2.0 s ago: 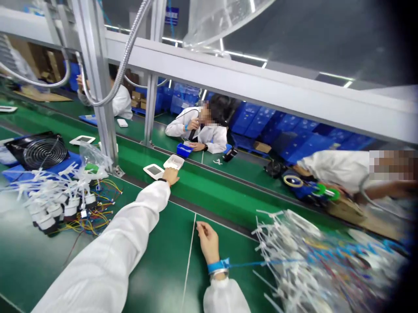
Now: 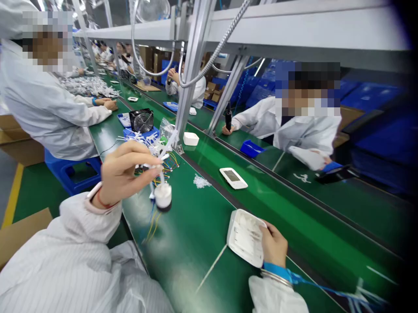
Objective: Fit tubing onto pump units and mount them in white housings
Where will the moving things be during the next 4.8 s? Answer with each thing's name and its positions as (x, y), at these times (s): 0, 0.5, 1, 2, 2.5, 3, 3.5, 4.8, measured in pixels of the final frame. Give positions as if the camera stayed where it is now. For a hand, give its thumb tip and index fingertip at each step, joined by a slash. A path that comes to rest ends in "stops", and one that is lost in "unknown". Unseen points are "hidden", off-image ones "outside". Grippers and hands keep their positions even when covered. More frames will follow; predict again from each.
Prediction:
pump unit with tubing and wires: (163, 197) (192, 245) (193, 227) (196, 238) (196, 239) (196, 240) (194, 242) (203, 226)
left hand: (159, 168)/(159, 160) (204, 229)/(207, 228) (203, 211)/(204, 209) (214, 225)/(214, 225) (214, 226)/(215, 226) (213, 227)/(215, 227) (213, 230)/(213, 230) (215, 223)/(206, 220)
right hand: (262, 226)/(259, 222) (215, 187)/(212, 189) (212, 186)/(209, 188) (216, 222)/(215, 225) (216, 223)/(216, 225) (215, 223)/(216, 223) (227, 225)/(228, 220) (199, 231)/(211, 215)

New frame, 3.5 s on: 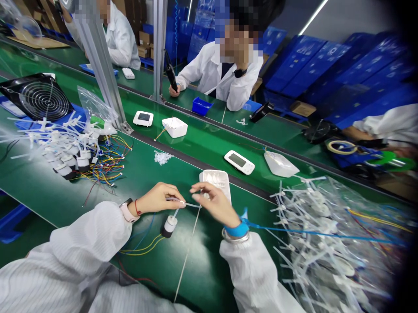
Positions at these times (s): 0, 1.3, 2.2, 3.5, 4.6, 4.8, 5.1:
white plastic housing: (216, 185) (216, 185) (216, 185) (193, 195) (195, 201) stops
pump unit with tubing and wires: (169, 226) (171, 212) (208, 184) (192, 179) (193, 184) (194, 183) (197, 187)
left hand: (184, 206)/(184, 204) (182, 202)/(171, 205) (197, 180)/(195, 177) (185, 182)/(186, 179) (186, 198)/(194, 175) stops
right hand: (195, 194)/(195, 188) (168, 218)/(176, 195) (215, 190)/(214, 184) (194, 183)/(192, 181) (187, 191)/(184, 194) (186, 191)/(183, 193) (210, 192)/(209, 193)

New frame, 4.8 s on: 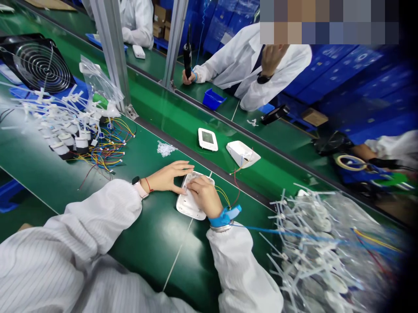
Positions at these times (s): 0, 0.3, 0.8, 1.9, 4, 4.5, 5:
white plastic housing: (193, 197) (195, 196) (194, 199) (195, 198) hidden (243, 98) (243, 98)
pump unit with tubing and wires: (195, 180) (199, 184) (201, 187) (199, 185) hidden hidden hidden
left hand: (185, 195)/(197, 172) (186, 194)/(195, 171) (197, 188)/(205, 181) (194, 196)/(205, 175) unknown
right hand: (187, 187)/(183, 189) (212, 192)/(211, 192) (209, 190)/(205, 191) (203, 199)/(205, 190) (232, 188)/(226, 187) outside unknown

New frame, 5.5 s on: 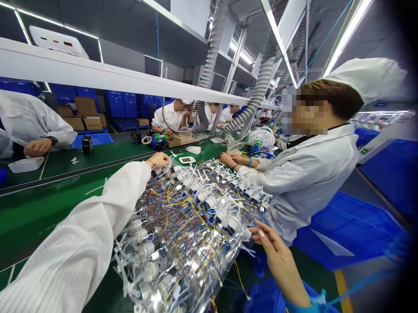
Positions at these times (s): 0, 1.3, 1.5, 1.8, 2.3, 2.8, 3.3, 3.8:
bunch of wired pump units: (202, 183) (207, 182) (207, 185) (208, 189) (197, 176) (166, 150) (112, 188) (3, 222)
left hand: (170, 162)/(168, 164) (196, 164)/(196, 162) (203, 169)/(206, 165) (206, 186)/(209, 177) (206, 159)/(201, 155) (172, 106)/(159, 104) (105, 159)/(101, 154) outside
right hand: (258, 231)/(254, 221) (219, 188)/(223, 181) (211, 184)/(217, 177) (206, 182)/(205, 178) (203, 156)/(204, 157) (163, 102)/(166, 107) (99, 160)/(104, 155) outside

